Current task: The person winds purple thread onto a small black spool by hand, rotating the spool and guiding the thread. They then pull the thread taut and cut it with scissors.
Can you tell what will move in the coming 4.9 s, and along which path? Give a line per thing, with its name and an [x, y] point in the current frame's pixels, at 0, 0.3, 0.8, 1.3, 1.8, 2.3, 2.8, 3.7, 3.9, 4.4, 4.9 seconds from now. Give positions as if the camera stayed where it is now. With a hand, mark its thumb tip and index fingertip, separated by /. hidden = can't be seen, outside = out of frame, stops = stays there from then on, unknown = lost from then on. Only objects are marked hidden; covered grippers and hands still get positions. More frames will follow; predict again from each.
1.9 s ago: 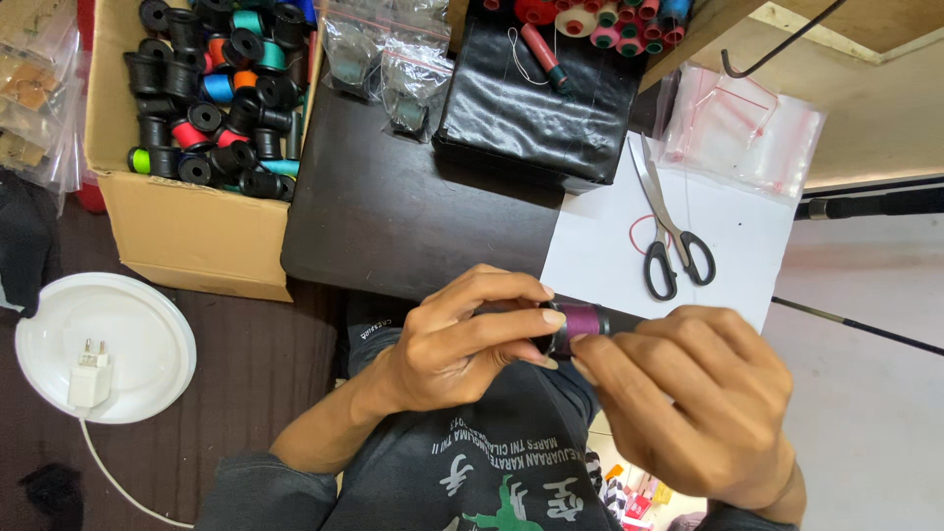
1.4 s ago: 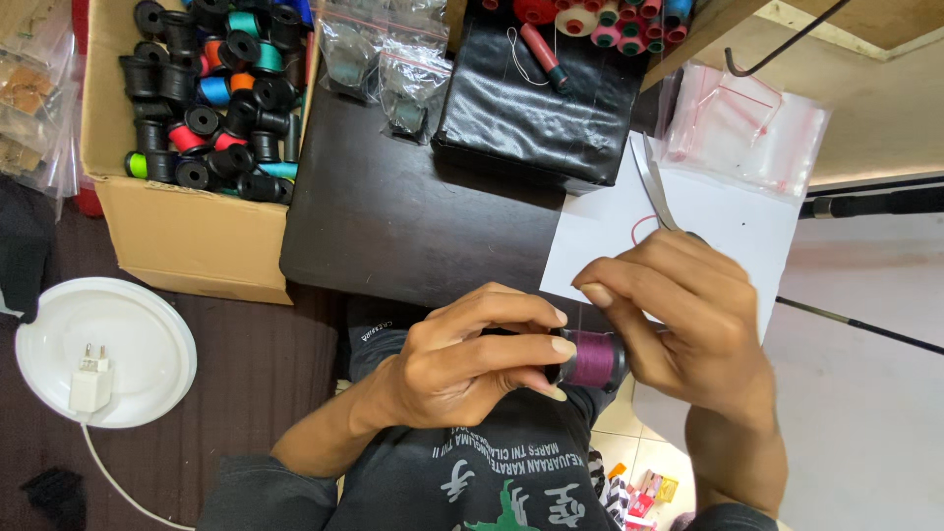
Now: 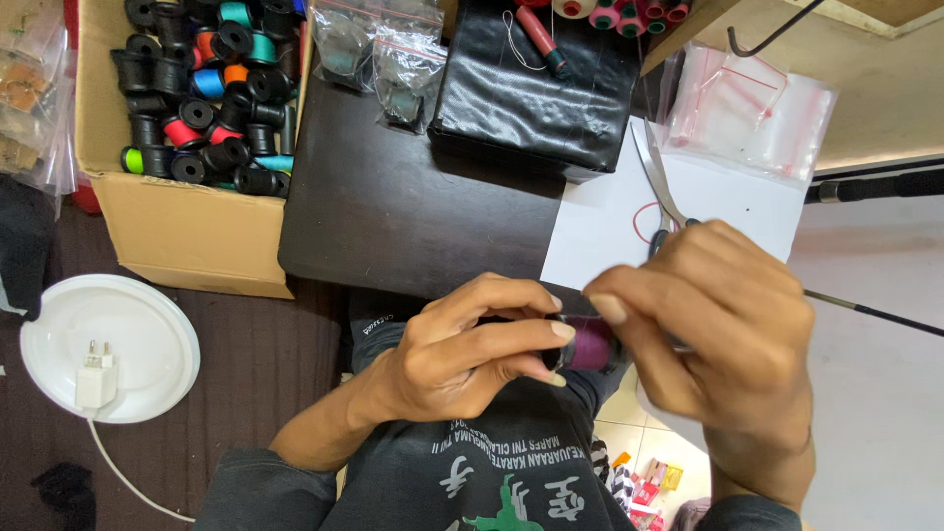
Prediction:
black spool of purple thread: [587, 344] [580, 346] [545, 272] [563, 300] [578, 349] [556, 313] [552, 300] [570, 346] [570, 352] [550, 283] [532, 253]
left hand: [553, 365]/[558, 327] [543, 375]/[546, 330] [519, 301]/[510, 261] [535, 323]/[541, 290] [539, 373]/[546, 338] [526, 340]/[519, 301] [516, 323]/[525, 294] [532, 360]/[541, 334] [527, 370]/[538, 338] [523, 322]/[513, 269] [511, 284]/[497, 232]
right hand: [602, 280]/[600, 296] [579, 265]/[567, 276] [532, 336]/[528, 313] [572, 363]/[578, 351] [588, 274]/[588, 275] [540, 324]/[545, 314] [542, 363]/[547, 351] [584, 281]/[581, 294] [585, 283]/[572, 282] [563, 311]/[554, 259] [536, 298]/[529, 264]

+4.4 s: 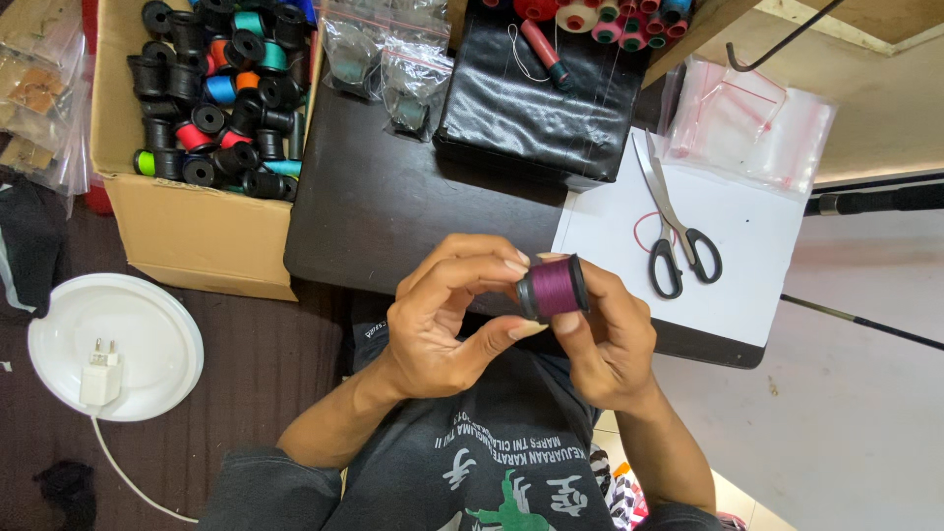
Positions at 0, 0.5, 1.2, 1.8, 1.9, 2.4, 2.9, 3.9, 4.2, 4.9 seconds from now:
black spool of purple thread: [553, 288] [536, 258] [501, 209] [523, 228] [535, 235] [575, 290] [592, 327] [582, 303] [563, 276] [579, 302]
left hand: [526, 325]/[517, 274] [515, 288]/[501, 238] [466, 221]/[486, 207] [498, 237]/[499, 218] [517, 252]/[508, 216] [543, 312]/[551, 269] [558, 342]/[565, 318] [550, 325]/[549, 296] [535, 303]/[530, 275] [548, 318]/[548, 303]
right hand: [565, 316]/[557, 265] [539, 303]/[532, 269] [531, 287]/[528, 268] [536, 321]/[537, 312] [537, 329]/[538, 321] [594, 298]/[593, 294] [595, 268]/[588, 281] [567, 286]/[556, 268] [541, 315]/[547, 318] [592, 344]/[586, 340]

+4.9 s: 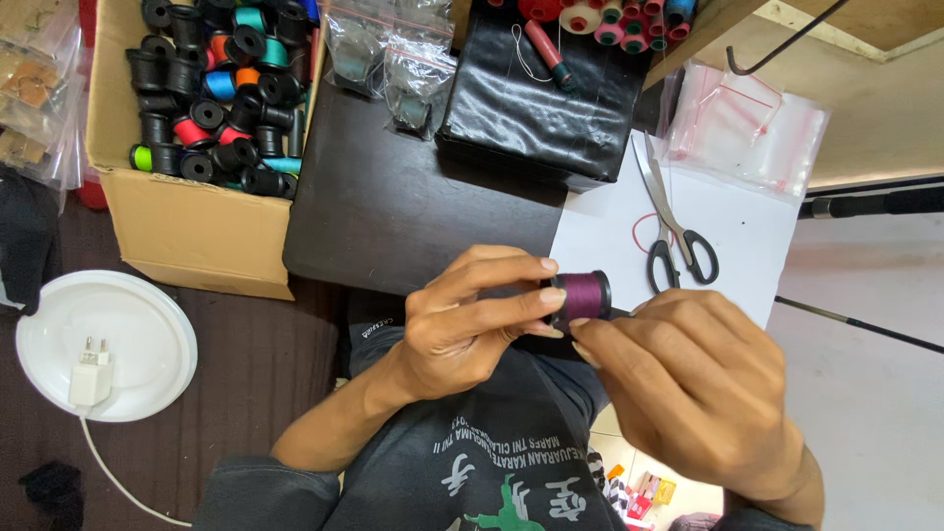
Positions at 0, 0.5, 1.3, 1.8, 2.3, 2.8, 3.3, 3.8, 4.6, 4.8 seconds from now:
black spool of purple thread: [581, 296] [593, 338] [552, 281] [572, 307] [582, 336] [567, 323] [539, 249] [549, 251] [532, 261] [533, 248]
left hand: [549, 314]/[551, 298] [561, 353]/[563, 342] [524, 304]/[519, 284] [544, 319]/[543, 304] [550, 346]/[551, 337] [538, 346]/[531, 312] [510, 272]/[518, 227] [537, 288]/[526, 235] [546, 292]/[533, 234] [537, 280]/[519, 226]
right hand: [596, 337]/[589, 334] [602, 275]/[591, 277] [531, 331]/[534, 319] [586, 346]/[579, 351] [601, 287]/[590, 295] [560, 281]/[545, 279] [555, 286]/[560, 284] [552, 268]/[553, 242] [547, 274]/[553, 244] [547, 280]/[574, 235]

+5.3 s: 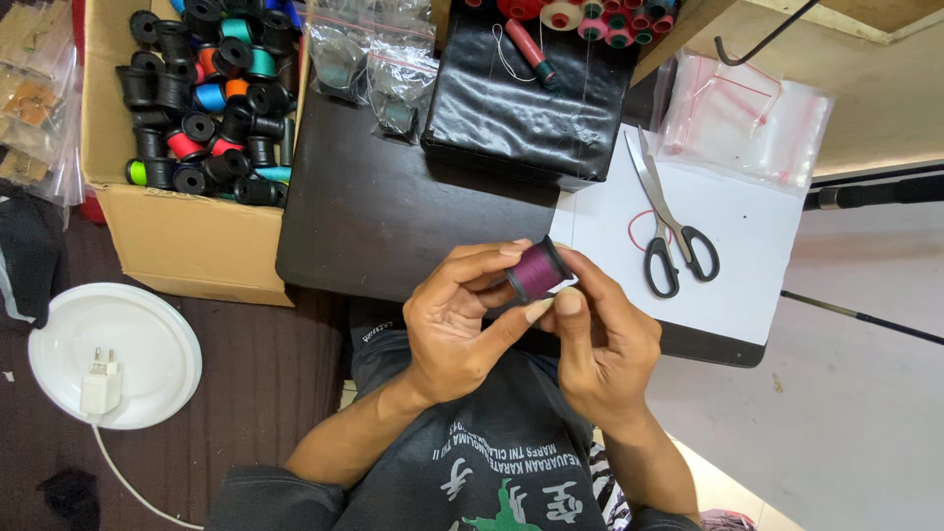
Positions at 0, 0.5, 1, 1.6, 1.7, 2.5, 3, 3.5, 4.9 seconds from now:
black spool of purple thread: [538, 271] [534, 276] [532, 277] [536, 286] [538, 290] [508, 244] [509, 247] [514, 261] [526, 349]
left hand: [542, 307]/[519, 253] [536, 310]/[512, 266] [529, 304]/[508, 273] [538, 325]/[510, 277] [541, 332]/[512, 279] [507, 273]/[490, 220] [505, 280]/[488, 232] [491, 277]/[499, 244] [510, 331]/[537, 311]
right hand: [568, 291]/[561, 254] [611, 303]/[628, 262] [597, 317]/[618, 281] [598, 316]/[621, 289] [587, 310]/[603, 281] [539, 328]/[547, 312] [587, 352]/[579, 344] [577, 335]/[568, 329] [589, 284]/[588, 299]

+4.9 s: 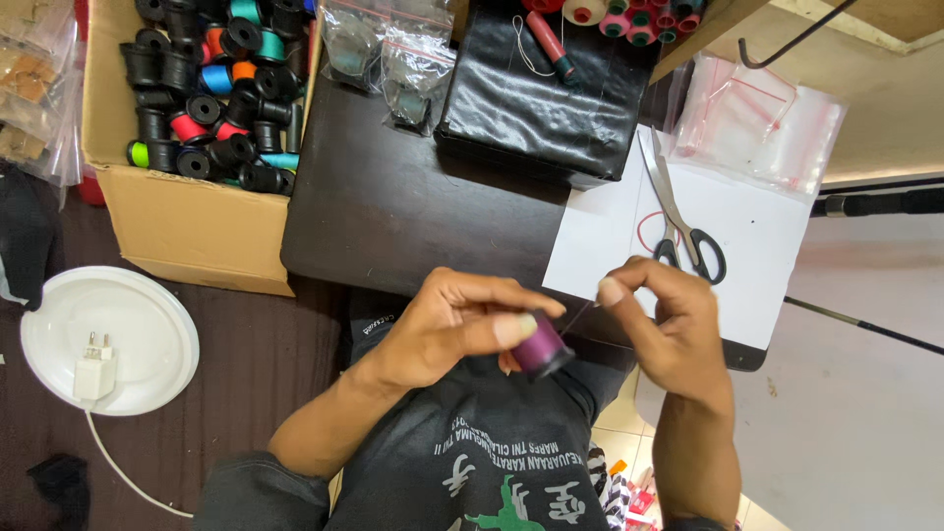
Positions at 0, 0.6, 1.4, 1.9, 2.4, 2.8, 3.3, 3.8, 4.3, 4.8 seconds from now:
black spool of purple thread: [538, 347] [548, 285] [529, 274] [543, 284] [567, 313] [588, 307] [603, 321] [606, 334] [608, 341] [611, 340]
left hand: [523, 328]/[551, 309] [540, 312]/[538, 259] [522, 314]/[507, 256] [515, 289]/[526, 272] [538, 293]/[555, 314] [555, 300]/[590, 296] [570, 312]/[612, 312] [572, 334]/[612, 324] [576, 340]/[613, 328] [578, 339]/[614, 328]
right hand: [602, 283]/[600, 298] [610, 359]/[596, 352] [580, 351]/[562, 345] [587, 340]/[572, 332] [585, 321]/[596, 292] [603, 326]/[596, 280] [631, 343]/[600, 293] [628, 362]/[593, 308] [630, 374]/[591, 316] [632, 372]/[592, 314]

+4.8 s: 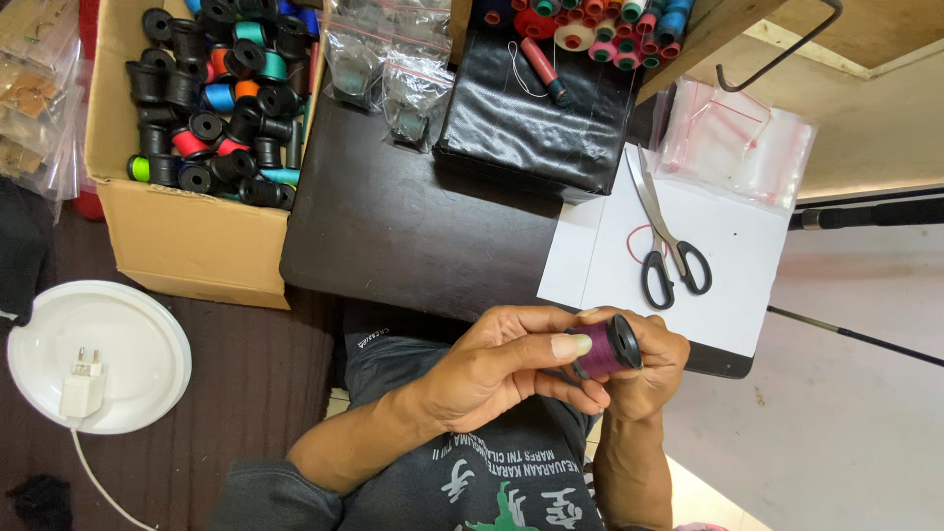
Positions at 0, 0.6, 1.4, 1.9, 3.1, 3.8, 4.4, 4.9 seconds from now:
black spool of purple thread: [603, 348] [561, 290] [535, 265] [549, 283] [561, 318] [524, 263] [540, 252] [550, 275]
left hand: [573, 347]/[606, 336] [543, 296]/[558, 282] [516, 273]/[518, 268] [521, 280]/[533, 298] [558, 341]/[555, 288] [514, 294]/[507, 243] [528, 281]/[521, 247] [522, 279]/[539, 276]
right hand: [624, 378]/[585, 325] [622, 331]/[597, 291] [628, 356]/[613, 355] [618, 351]/[603, 351] [613, 378]/[605, 375] [600, 382]/[586, 370] [615, 381]/[600, 367] [625, 363]/[609, 359]

